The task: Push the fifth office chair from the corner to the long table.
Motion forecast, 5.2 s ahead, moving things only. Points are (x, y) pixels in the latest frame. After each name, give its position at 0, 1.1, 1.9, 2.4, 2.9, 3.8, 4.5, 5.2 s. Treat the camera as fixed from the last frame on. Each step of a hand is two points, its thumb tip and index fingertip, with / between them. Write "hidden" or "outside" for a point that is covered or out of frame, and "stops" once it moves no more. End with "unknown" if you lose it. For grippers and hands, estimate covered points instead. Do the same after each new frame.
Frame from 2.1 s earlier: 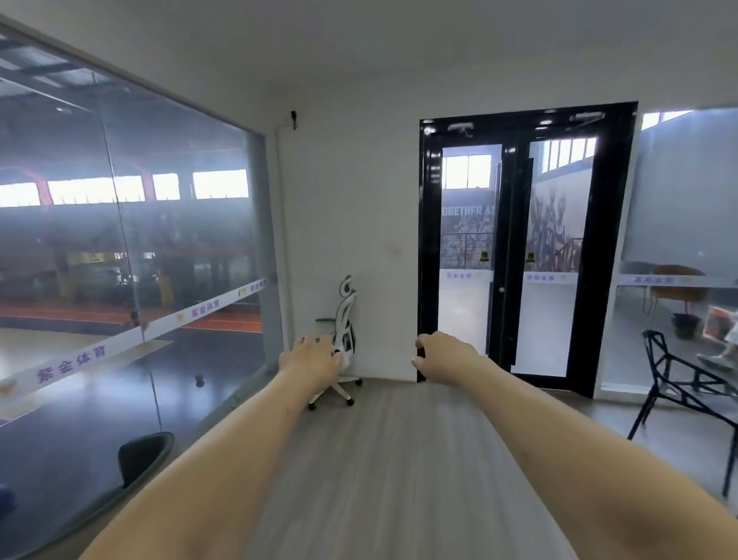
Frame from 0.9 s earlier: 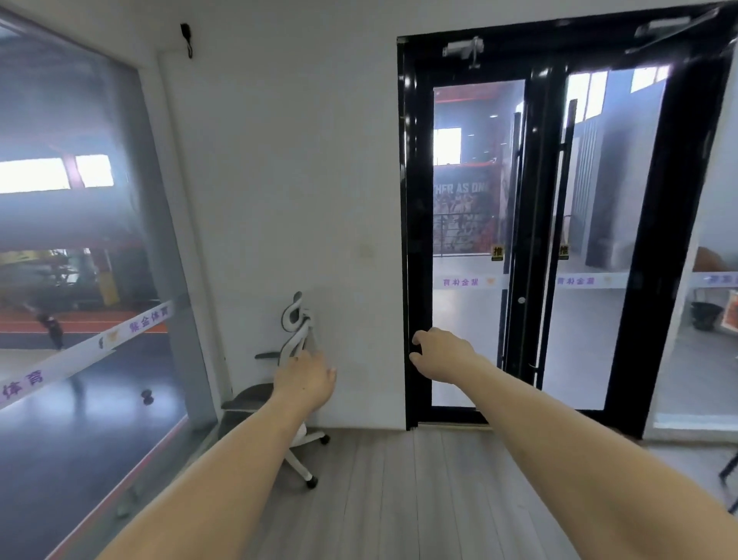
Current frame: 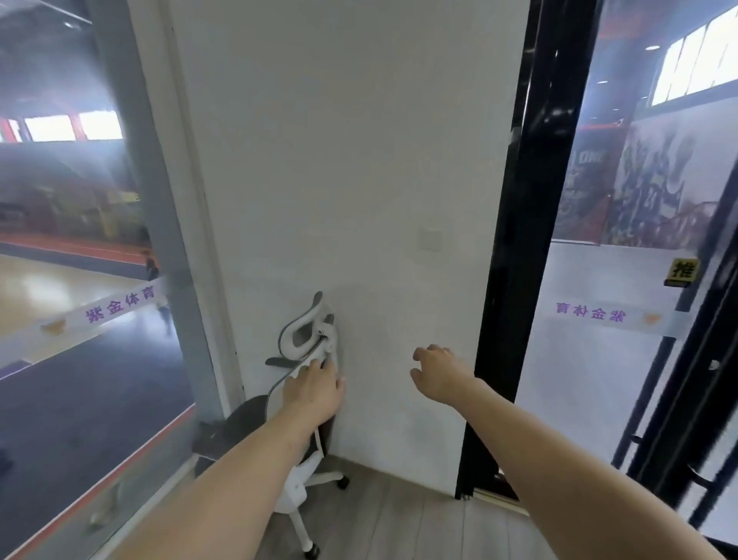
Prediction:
white mesh office chair: (283, 427) (295, 412) (294, 434) (280, 498) outside outside hidden hidden
left hand: (342, 376)/(332, 369) (319, 344)/(306, 344) (331, 366)/(309, 360) (339, 415)/(311, 419) (379, 546)/outside unknown
right hand: (416, 367)/(418, 357) (332, 320)/(328, 318) (336, 332)/(327, 332) (339, 366)/(320, 368) (352, 456)/(329, 449) outside unknown

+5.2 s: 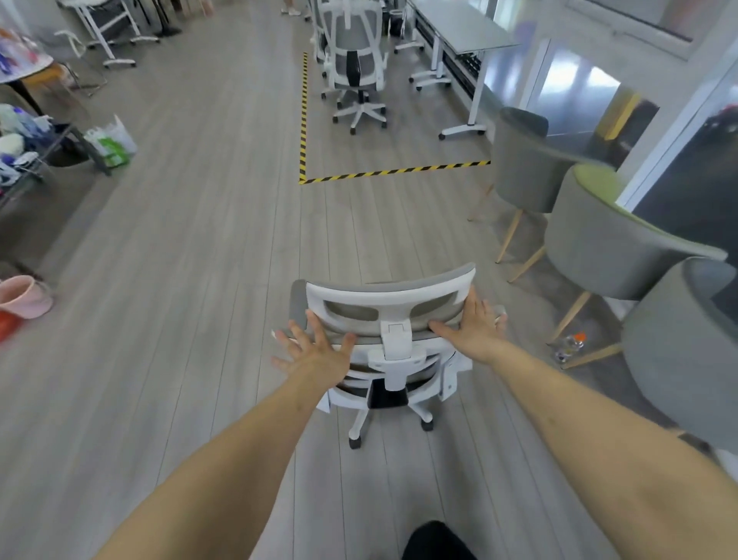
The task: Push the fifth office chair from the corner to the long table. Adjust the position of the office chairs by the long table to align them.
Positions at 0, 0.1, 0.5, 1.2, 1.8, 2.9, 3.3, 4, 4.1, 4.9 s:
white mesh office chair: (387, 358) (388, 326) (387, 239) (372, 152) (355, 104) (330, 53) (331, 43) (334, 38) stops
left hand: (352, 332)/(309, 314) (353, 298)/(313, 285) (360, 207)/(328, 202) (352, 119)/(328, 118) (336, 75)/(318, 75) (321, 29)/(317, 30) (323, 25)/(321, 26) (324, 19)/(323, 19) (323, 17)/(320, 17) (264, 7)/(260, 10)
right hand: (431, 321)/(473, 287) (425, 290)/(464, 260) (416, 200)/(446, 181) (393, 119)/(415, 109) (371, 74)/(387, 65) (351, 39)/(355, 31) (344, 33)/(349, 25) (345, 25)/(350, 23) (342, 20)/(346, 22) (281, 6)/(282, 10)

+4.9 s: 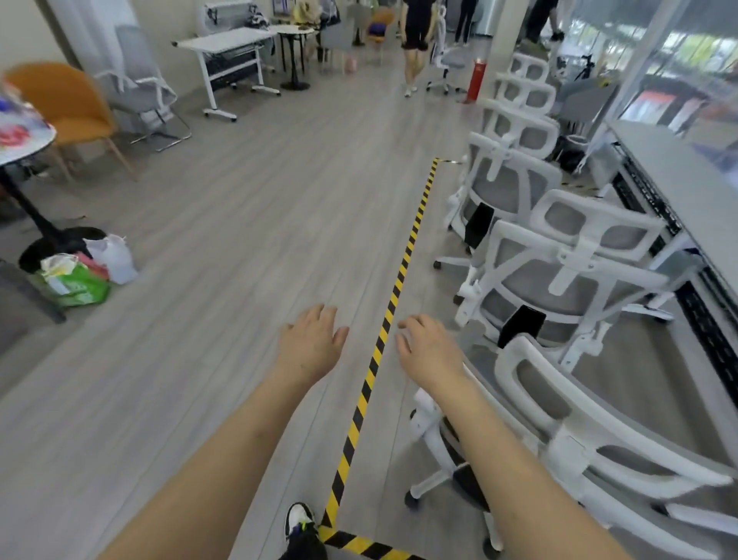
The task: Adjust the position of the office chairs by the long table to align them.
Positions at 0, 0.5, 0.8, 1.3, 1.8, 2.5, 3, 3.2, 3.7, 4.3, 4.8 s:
white mesh office chair: (527, 69) (527, 69) (527, 69) (527, 69) (527, 69) (527, 69) (527, 69) (527, 69) (527, 69) (508, 77) (504, 77)
left hand: (343, 325)/(332, 310) (326, 211)/(321, 207) (342, 166)/(339, 164) (346, 111)/(344, 112) (359, 82)/(360, 85) (403, 61)/(404, 62) (432, 57)/(434, 59) (446, 56)/(449, 58) (482, 59)/(485, 61) (517, 51)/(521, 54) (513, 49)/(514, 55)
right hand: (402, 331)/(401, 326) (369, 215)/(371, 215) (378, 176)/(381, 178) (374, 121)/(377, 124) (382, 86)/(386, 90) (422, 68)/(424, 71) (450, 64)/(452, 68) (461, 62)/(463, 66) (497, 64)/(501, 66) (528, 55)/(532, 59) (518, 53)/(522, 54)

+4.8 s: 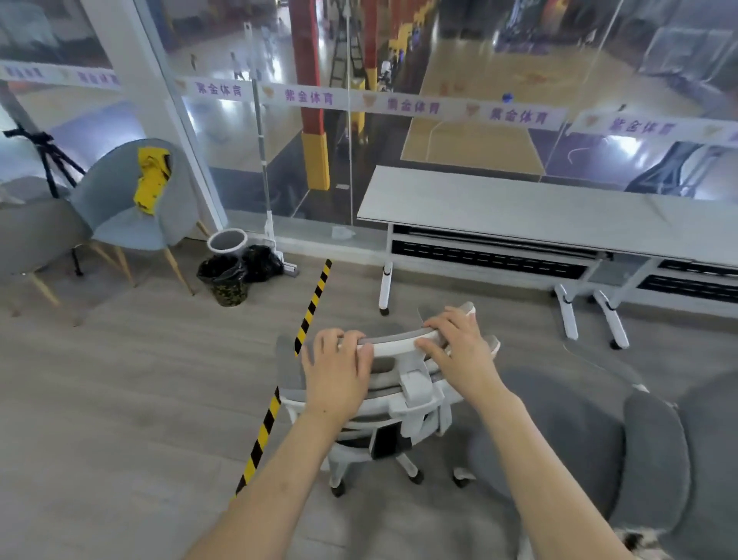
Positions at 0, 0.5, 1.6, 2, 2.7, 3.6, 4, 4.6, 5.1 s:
white mesh office chair: (381, 398) (353, 404) (360, 389) (357, 353) (363, 318) (365, 316) (366, 307) stops
left hand: (359, 345)/(361, 347) (297, 329)/(299, 335) (308, 341)/(274, 305) (313, 290)/(280, 262) (330, 242)/(301, 226) (319, 253)/(302, 242) (336, 270)/(329, 258) (515, 425)/(506, 396) outside
right hand: (421, 340)/(426, 329) (353, 359)/(362, 339) (374, 352)/(426, 339) (372, 300)/(414, 294) (381, 249)/(417, 248) (384, 261)/(404, 256) (395, 292)/(411, 284) (590, 493)/(608, 476) outside

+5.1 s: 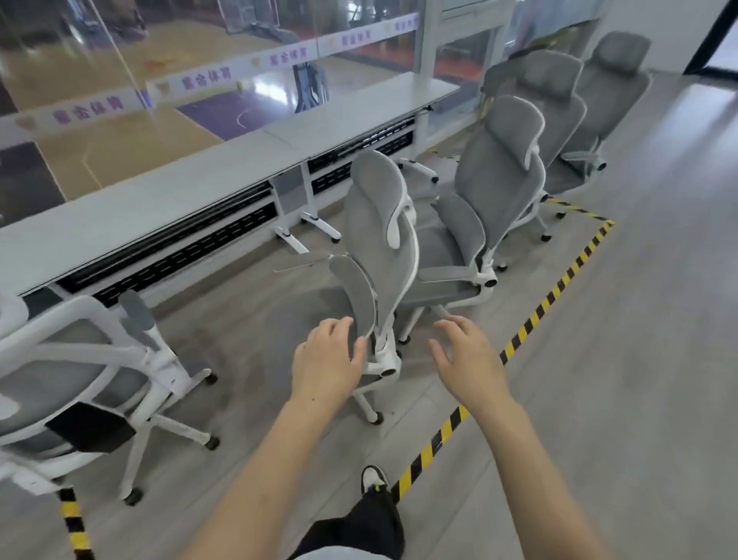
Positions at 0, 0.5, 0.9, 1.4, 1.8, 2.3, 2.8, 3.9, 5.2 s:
white mesh office chair: (357, 289) (357, 289) (357, 289) (349, 317) (354, 320) (351, 334) (346, 339) (334, 331) (274, 294)
left hand: (359, 336)/(347, 319) (427, 237)/(413, 230) (417, 205)/(405, 202) (403, 189)/(395, 189) (394, 199)/(387, 195) (352, 249)/(352, 239) (338, 249)/(299, 255) (324, 271)/(266, 277) (232, 217)/(189, 226)
right hand: (435, 341)/(437, 325) (477, 250)/(477, 241) (452, 209)/(447, 204) (402, 170)/(389, 168) (398, 174)/(386, 175) (391, 204)/(377, 207) (394, 218)/(380, 193) (361, 237)/(365, 208) (270, 195)/(282, 173)

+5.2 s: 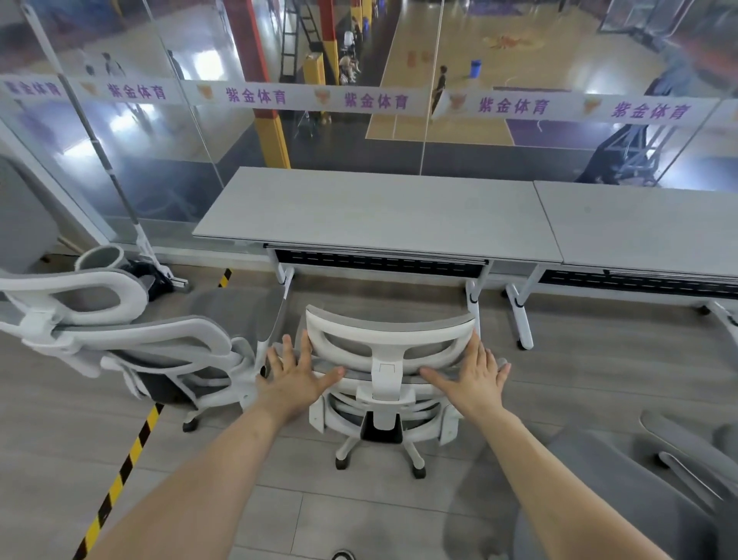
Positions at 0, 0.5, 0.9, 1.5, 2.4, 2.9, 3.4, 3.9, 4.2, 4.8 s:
white mesh office chair: (384, 390) (382, 378) (383, 377) (380, 362) stops
white mesh office chair: (652, 491) (652, 491) (652, 491) (652, 491) (652, 491) (652, 491) (652, 491) (652, 491) outside outside
left hand: (347, 368)/(305, 331) (343, 349)/(304, 315) (339, 347)/(308, 319) (361, 442)/(352, 416) outside unknown
right hand: (423, 366)/(475, 330) (415, 347)/(467, 316) (421, 344)/(469, 316) (473, 450)/(475, 427) outside unknown

